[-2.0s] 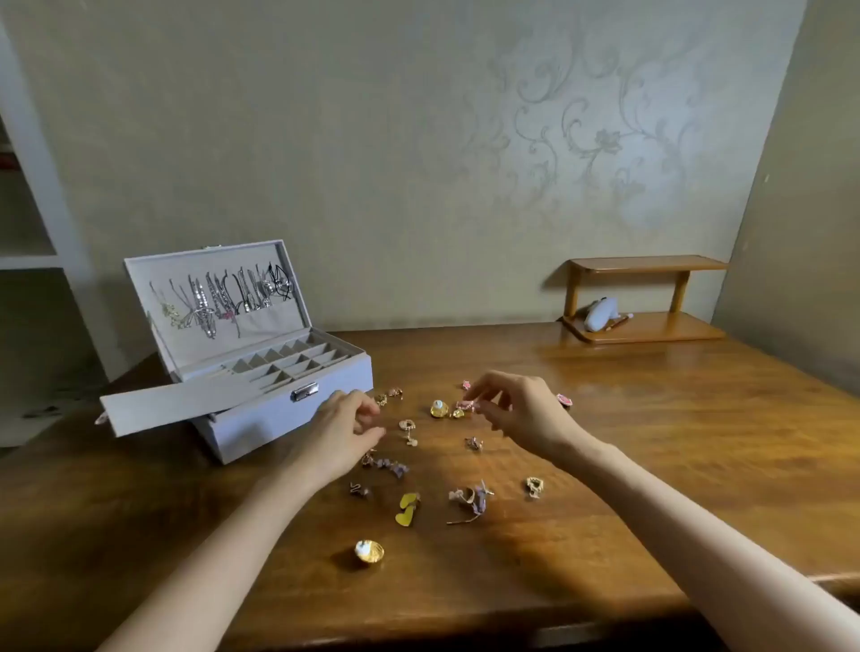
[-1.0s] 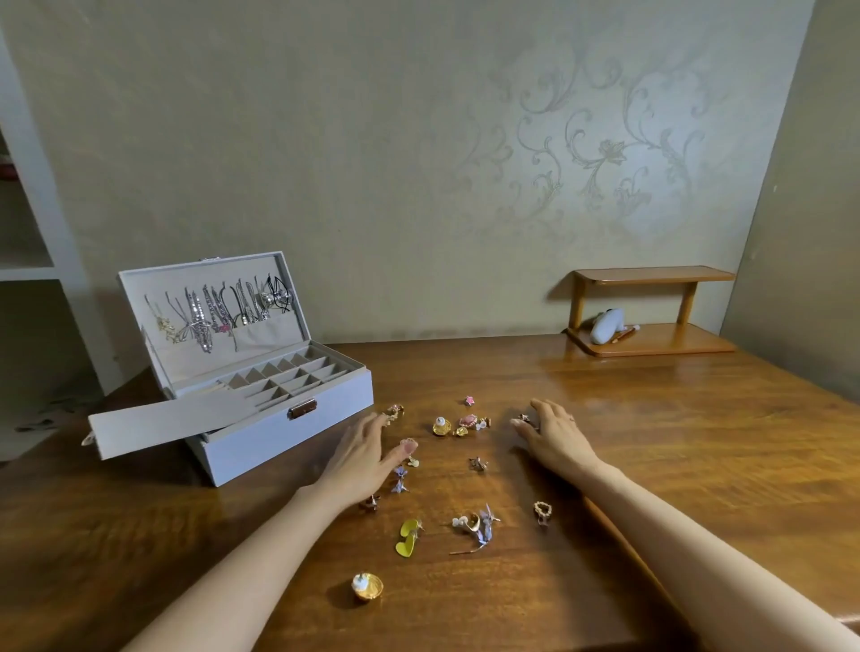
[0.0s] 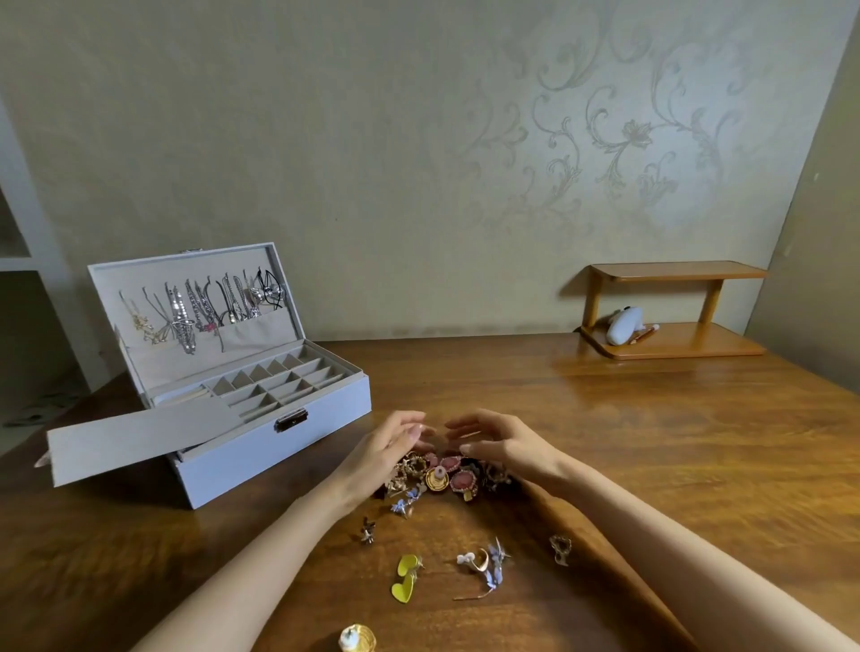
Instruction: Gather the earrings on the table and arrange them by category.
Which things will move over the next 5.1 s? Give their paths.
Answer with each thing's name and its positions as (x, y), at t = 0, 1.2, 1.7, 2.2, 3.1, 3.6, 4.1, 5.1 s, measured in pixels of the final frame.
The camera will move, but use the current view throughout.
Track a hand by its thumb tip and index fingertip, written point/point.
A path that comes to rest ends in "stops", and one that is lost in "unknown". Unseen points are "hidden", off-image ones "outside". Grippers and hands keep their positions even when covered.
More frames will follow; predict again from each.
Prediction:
pink oval earring: (450, 462) (450, 462) (450, 462) (448, 465) (443, 468) (441, 469) (437, 458) (441, 415)
pink oval earring: (462, 480) (462, 480) (462, 480) (462, 480) (461, 487) (460, 490) (459, 496) (483, 413)
gold hoop earring with white flower: (474, 559) (474, 559) (449, 522) (446, 522) stops
blue crane dangle earring: (494, 565) (494, 565) (473, 545) (454, 527) stops
dark bow bead earring: (367, 531) hidden (371, 519) (381, 514) stops
left hand: (423, 427)/(432, 416) (419, 549)/(400, 419) (386, 535)/(379, 483) (409, 448)/(402, 443) (448, 463)/(450, 443) (444, 461)/(451, 450) (447, 464)/(448, 451) (447, 409)/(443, 404)
right hand: (461, 449)/(445, 427) (508, 546)/(492, 480) (438, 549)/(447, 490) (438, 470)/(437, 457) (452, 490)/(457, 469) (450, 498)/(460, 477) (445, 488)/(458, 477) (477, 409)/(486, 411)

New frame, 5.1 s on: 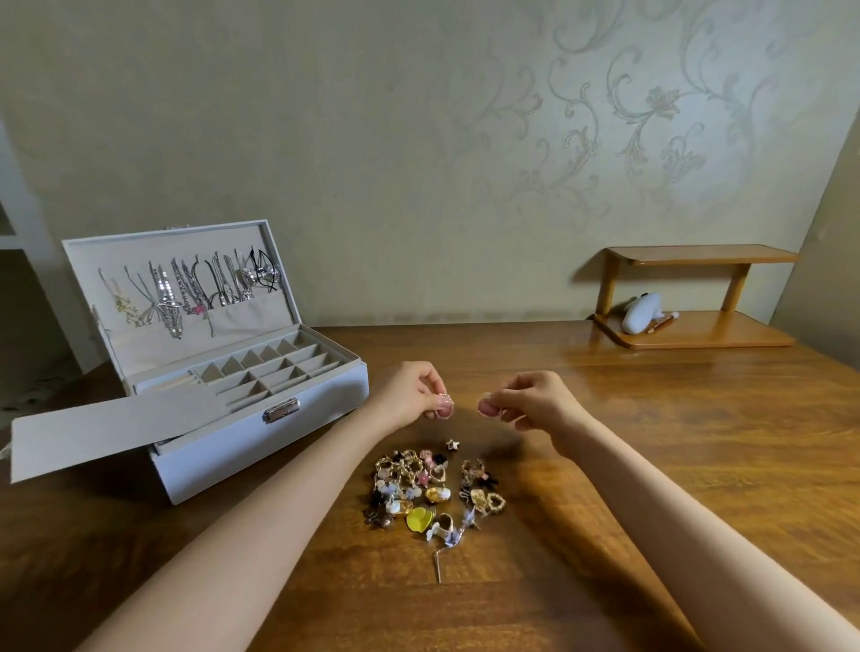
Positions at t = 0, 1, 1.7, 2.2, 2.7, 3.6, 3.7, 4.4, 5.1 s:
pink oval earring: (443, 407) (467, 392) stops
gold wreath earring: hidden hidden hidden (412, 460) (416, 460) (505, 449) (497, 449) (471, 445) (477, 443)
blue crane dangle earring: (387, 491) (387, 491) (387, 491) (387, 491) (387, 491) (387, 491) (387, 491) (388, 521) (385, 524)
left hand: (451, 400)/(446, 395) (466, 380)/(468, 378) (413, 468)/(417, 450) (416, 469)/(413, 458) (414, 511)/(403, 486) (462, 442)/(450, 429) (426, 437)/(420, 428) (401, 510)/(404, 468) (451, 514)/(453, 482)
right hand: (483, 402)/(493, 403) (487, 390)/(486, 384) (446, 474)/(427, 467) (411, 460)/(422, 452) (424, 453)/(426, 454) (507, 443)/(495, 443) (497, 444)/(486, 441) (472, 442)/(459, 439) (475, 445)/(464, 435)

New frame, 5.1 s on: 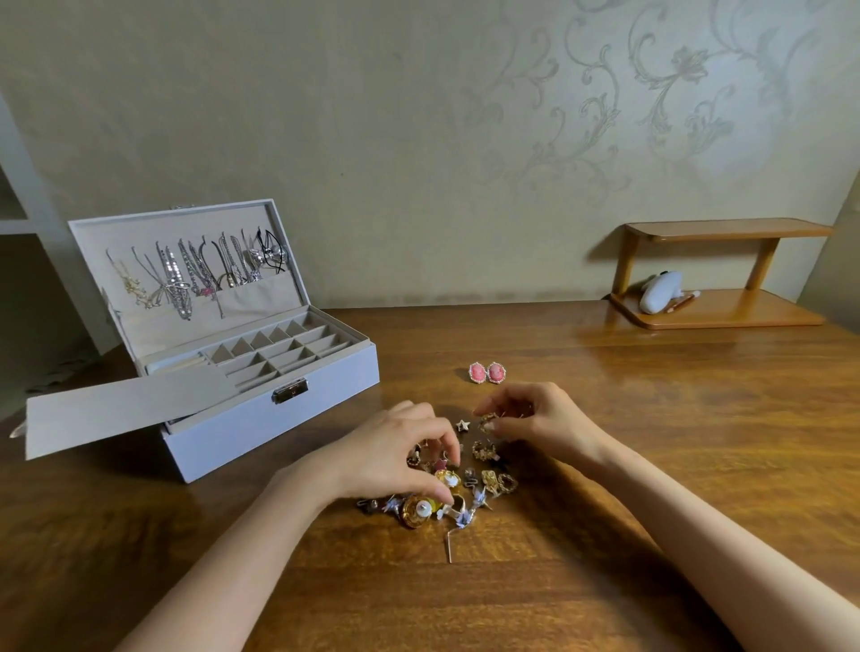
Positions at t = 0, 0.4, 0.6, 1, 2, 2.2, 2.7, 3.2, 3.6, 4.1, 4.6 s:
gold wreath earring: (488, 423) (491, 424) (493, 422) (512, 413) (547, 380) (545, 375) stops
gold wreath earring: (482, 450) (482, 450) (482, 450) (489, 447) (532, 379) (532, 377) stops
left hand: (462, 494)/(464, 462) (463, 490)/(455, 471) (475, 459)/(460, 453) (487, 448)/(487, 429) (533, 373)/(527, 376) (534, 369)/(530, 369) (532, 367)/(524, 362) (476, 455)/(478, 439) (454, 440)/(458, 437) (438, 450)/(434, 446) (407, 437)/(401, 434)
right hand: (486, 425)/(475, 416) (488, 426)/(478, 416) (492, 423)/(481, 415) (511, 414)/(501, 406) (552, 381)/(553, 376) (548, 368)/(549, 367) (543, 378)/(548, 358) (503, 502)/(489, 470) (497, 482)/(495, 466) (502, 436)/(495, 434) (498, 442)/(493, 441)

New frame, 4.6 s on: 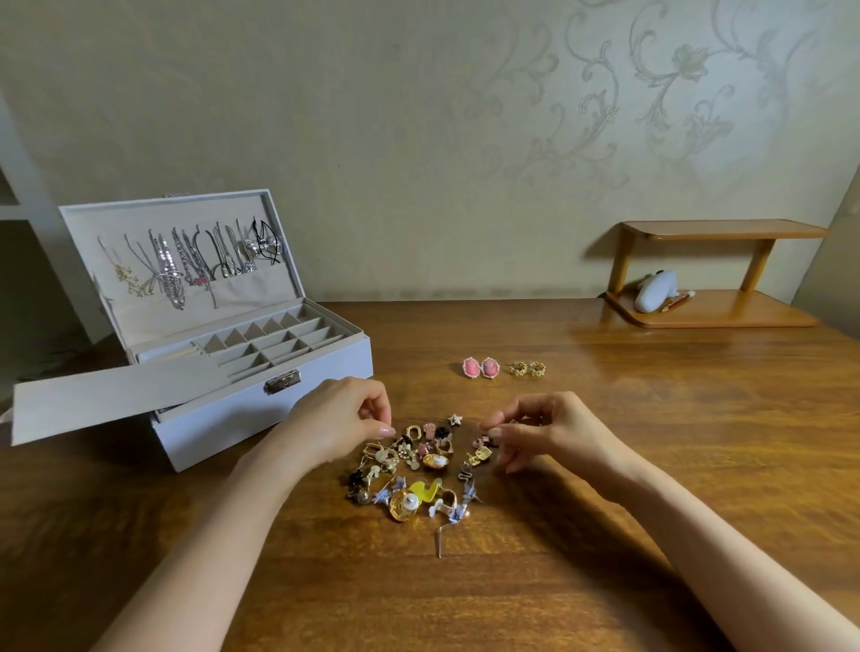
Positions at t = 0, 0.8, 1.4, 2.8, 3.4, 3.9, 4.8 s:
pearl heart outline earring: hidden hidden hidden hidden (586, 414) (602, 430) (592, 415)
pearl heart outline earring: (386, 458) (388, 454) (461, 427) (505, 405) (570, 404) (561, 415) (577, 413)
left hand: (399, 429)/(393, 427) (397, 454)/(398, 441) (463, 422)/(458, 417) (502, 389)/(505, 387) (566, 389)/(571, 386) (564, 408)/(560, 397) (579, 414)/(575, 402)
right hand: (490, 435)/(485, 434) (488, 436)/(495, 436) (492, 427)/(493, 423) (509, 429)/(517, 411) (582, 413)/(586, 411) (590, 408)/(595, 404) (603, 410)/(594, 406)

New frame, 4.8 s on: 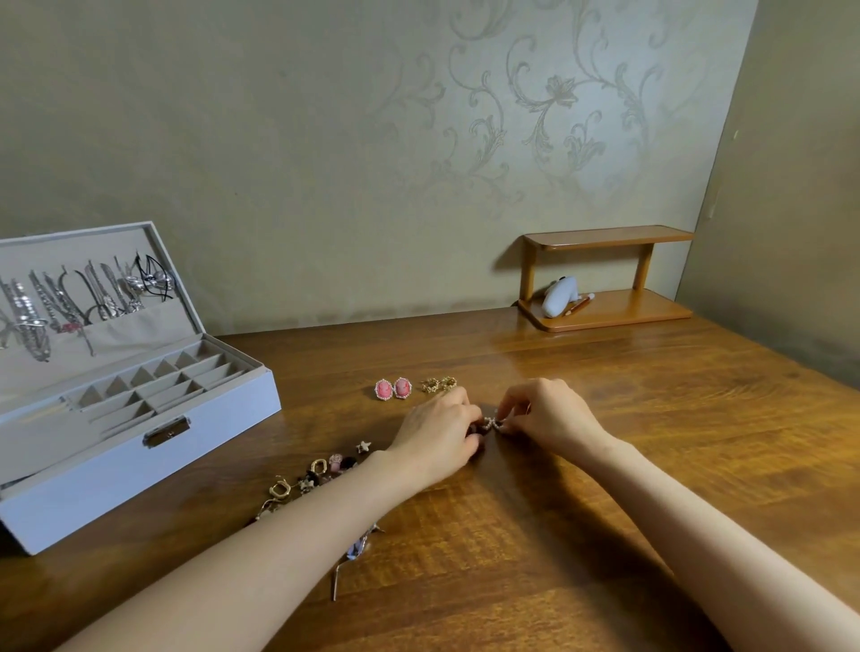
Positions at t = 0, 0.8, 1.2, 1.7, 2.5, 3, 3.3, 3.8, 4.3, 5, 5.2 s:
gold dome pearl earring: (303, 548) (303, 548) (303, 548) (303, 548) (303, 548) (303, 548) (303, 548) (302, 546) (318, 576) stops
pearl heart outline earring: (496, 425) (486, 389) stops
pearl heart outline earring: (482, 425) (472, 385) stops
gold hoop earring with white flower: (346, 537) (346, 537) (346, 537) (346, 537) (346, 537) (346, 537) (346, 537) (346, 537) (352, 532) (457, 447) (462, 438)
gold hoop earring with white flower: hidden hidden hidden hidden hidden (352, 482) (356, 462) (359, 450) (359, 449) (476, 440) (484, 437)
left hand: (483, 426)/(482, 413) (475, 382)/(466, 366) (472, 380)/(470, 371) (465, 378)/(458, 362) (328, 454)/(323, 456) (317, 470)/(314, 469) (332, 512)/(323, 492) (320, 546)/(316, 530) (358, 535)/(368, 512) (457, 441)/(456, 423) (469, 440)/(465, 416)
right hand: (506, 418)/(498, 415) (504, 381)/(490, 375) (483, 385)/(485, 377) (488, 378)/(488, 370) (360, 447)/(353, 445) (344, 483)/(341, 468) (351, 466)/(351, 455) (361, 446)/(356, 441) (365, 444)/(362, 433) (475, 439)/(477, 433) (480, 449)/(479, 419)

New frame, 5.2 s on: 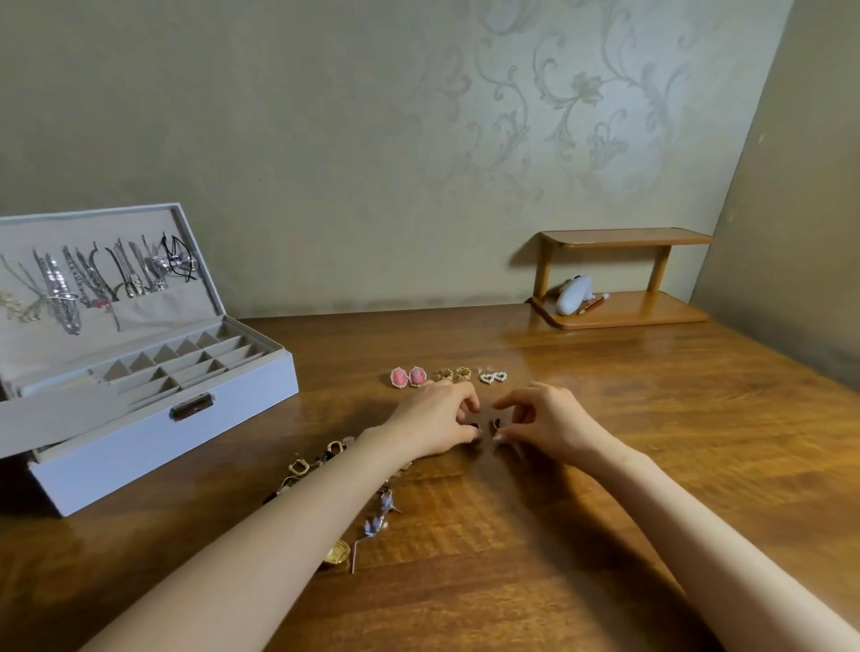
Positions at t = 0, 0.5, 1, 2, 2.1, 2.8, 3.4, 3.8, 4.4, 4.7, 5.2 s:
gold dome pearl earring: (352, 479) (352, 479) (352, 479) (352, 479) (352, 479) (352, 479) (352, 479) (352, 479) (376, 491) stops
gold hoop earring with white flower: (476, 428) (499, 400) (522, 379) stops
gold hoop earring with white flower: (497, 428) (530, 401) (537, 382) (535, 371) stops
left hand: (483, 429)/(480, 406) (508, 406)/(499, 391) (530, 376)/(518, 364) (500, 391)/(486, 360) (490, 410)/(474, 377) (328, 429)/(320, 427) (321, 446)/(317, 447) (317, 433)/(317, 434) (317, 433)/(309, 436) (316, 433)/(313, 428) (339, 454)/(331, 452)
right hand: (493, 439)/(493, 409) (527, 400)/(530, 393) (540, 378)/(544, 380) (532, 391)/(532, 394) (518, 403)/(519, 404) (370, 422)/(360, 419) (360, 446)/(341, 447) (370, 444)/(342, 451) (386, 459)/(359, 479) (358, 453)/(330, 465) (375, 438)/(356, 440)

